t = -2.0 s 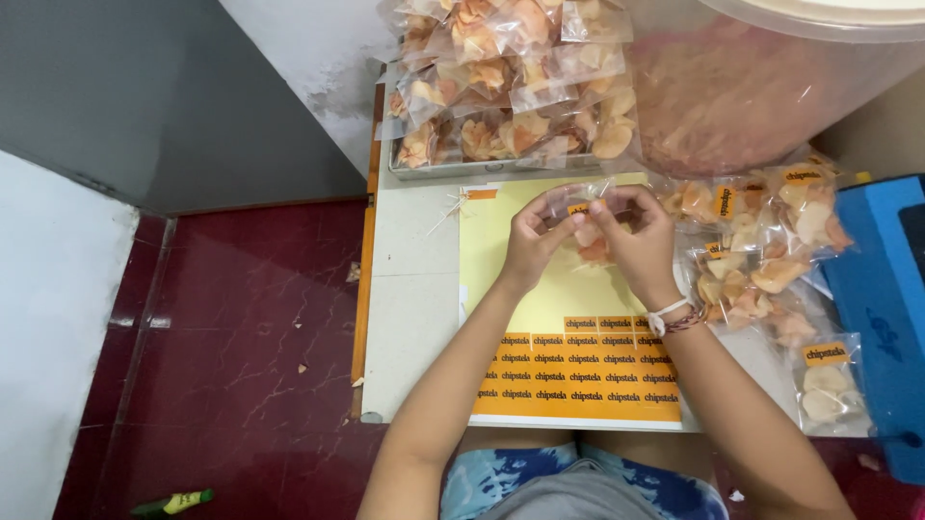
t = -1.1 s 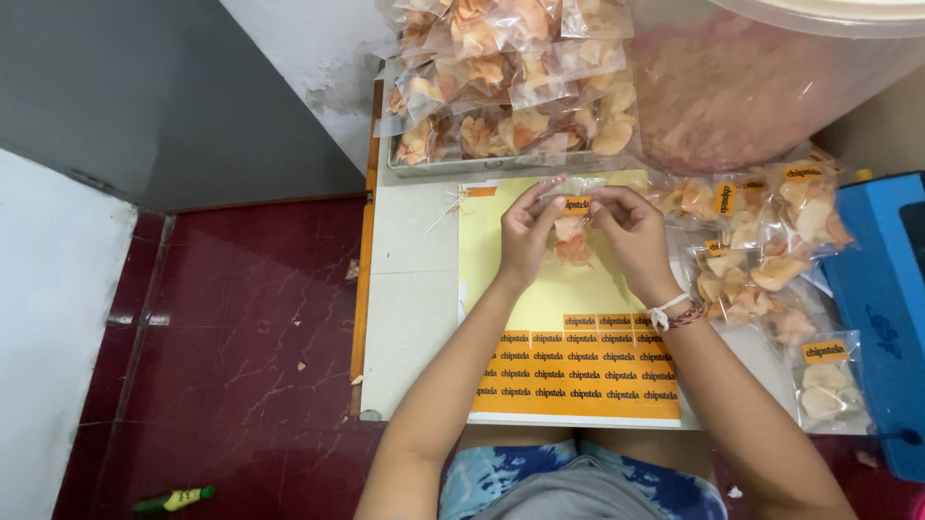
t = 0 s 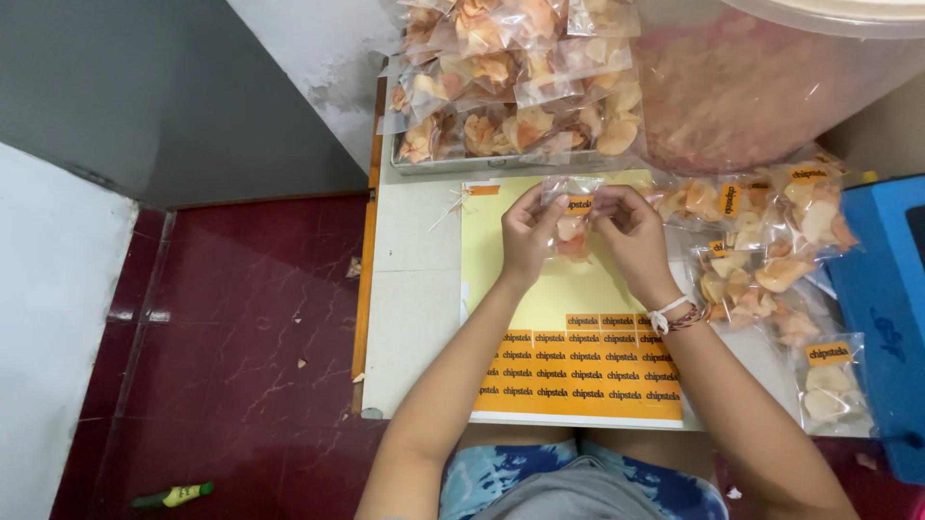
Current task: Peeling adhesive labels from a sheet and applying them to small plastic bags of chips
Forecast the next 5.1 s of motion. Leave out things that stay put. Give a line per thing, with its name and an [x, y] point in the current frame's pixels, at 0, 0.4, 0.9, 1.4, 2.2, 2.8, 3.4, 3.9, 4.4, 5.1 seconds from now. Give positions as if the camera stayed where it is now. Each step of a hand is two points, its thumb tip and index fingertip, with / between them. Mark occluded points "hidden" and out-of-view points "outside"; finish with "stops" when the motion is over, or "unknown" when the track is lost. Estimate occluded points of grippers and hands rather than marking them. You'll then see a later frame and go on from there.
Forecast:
small clear bag of chips with orange label: [574, 221] [575, 222] [570, 219] [575, 220] [575, 218] [575, 218] [574, 219] [577, 220] [720, 179] [806, 183]
left hand: [567, 197]/[561, 178] [569, 196]/[561, 177] [561, 198]/[559, 182] [559, 193]/[564, 178] [570, 200]/[562, 168] [553, 191]/[558, 165] [582, 209]/[562, 171] [557, 193]/[562, 168] [531, 193]/[547, 168] [531, 190]/[544, 170]
right hand: [594, 218]/[593, 194] [592, 205]/[593, 194] [600, 207]/[591, 192] [596, 203]/[594, 193] [596, 203]/[595, 195] [597, 203]/[595, 195] [594, 206]/[592, 198] [598, 202]/[598, 196] [727, 203]/[731, 199] [762, 196]/[824, 161]

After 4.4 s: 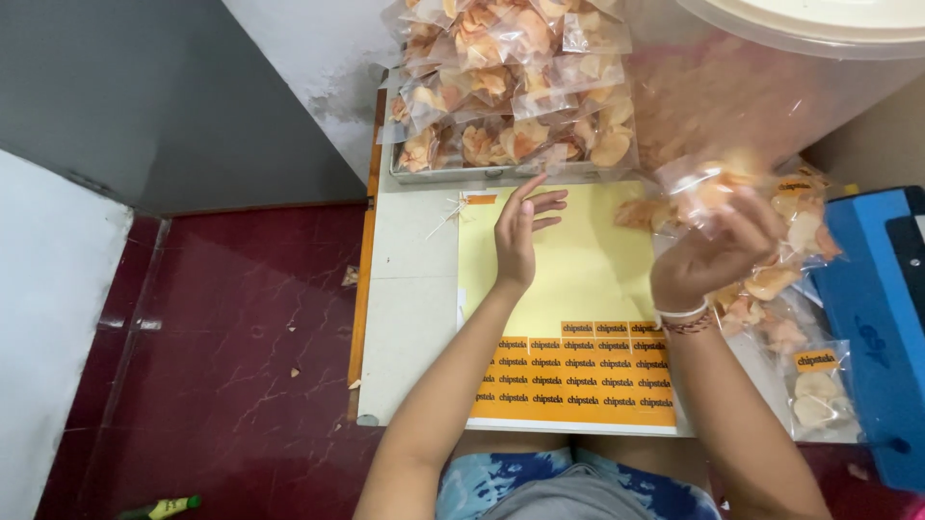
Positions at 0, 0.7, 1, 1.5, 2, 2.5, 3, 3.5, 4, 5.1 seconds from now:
small clear bag of chips with orange label: [711, 189] [792, 195] stops
orange chipstela label: [578, 329] [578, 329] [578, 329] [578, 329] [578, 329] [570, 330] [570, 330] [575, 330] [586, 328] [589, 269]
left hand: [529, 202]/[544, 178] [529, 199]/[541, 180] [529, 200]/[541, 182] [524, 195]/[538, 191] [532, 199]/[546, 198] stops
right hand: [718, 213]/[722, 209] [751, 207]/[809, 174] [746, 192]/[808, 169] [594, 247]/[572, 247] [567, 296]/[549, 305] [568, 301]/[559, 318] [570, 302]/[559, 320] [576, 303]/[547, 318] [572, 320]/[562, 323] [584, 271]/[602, 262]

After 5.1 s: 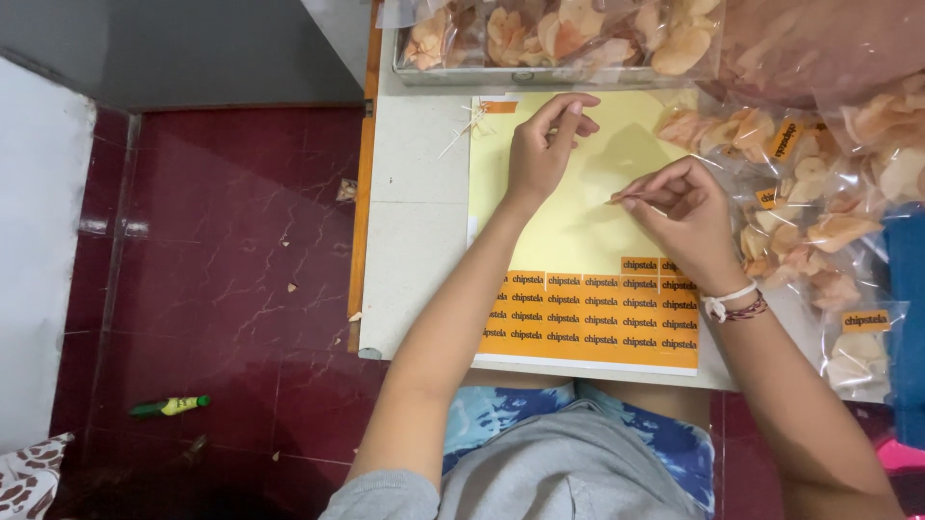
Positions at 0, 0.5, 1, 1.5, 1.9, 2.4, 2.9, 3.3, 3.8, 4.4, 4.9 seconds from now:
orange chipstela label: [624, 198] [644, 149] [665, 90] outside outside outside [762, 74] [764, 117] [763, 113] hidden hidden
small clear bag of chips: hidden hidden outside outside outside [604, 121] [628, 126] [598, 131] [607, 143] [608, 156] [610, 165]
left hand: [578, 106]/[595, 107] [575, 103]/[594, 97] [564, 100]/[585, 97] [567, 103]/[589, 102] [599, 132]/[544, 110] [635, 173]/[646, 107] [636, 154]/[630, 76] [580, 102]/[592, 94] [599, 113]/[608, 110] [614, 122]/[620, 109] [626, 143]/[631, 122]
right hand: [625, 203]/[650, 193] [642, 188]/[679, 144] outside outside outside [626, 130]/[638, 129] [635, 124]/[627, 114] [683, 99]/[704, 110] [682, 93]/[703, 108] [678, 92]/[673, 96] [639, 110]/[650, 107]

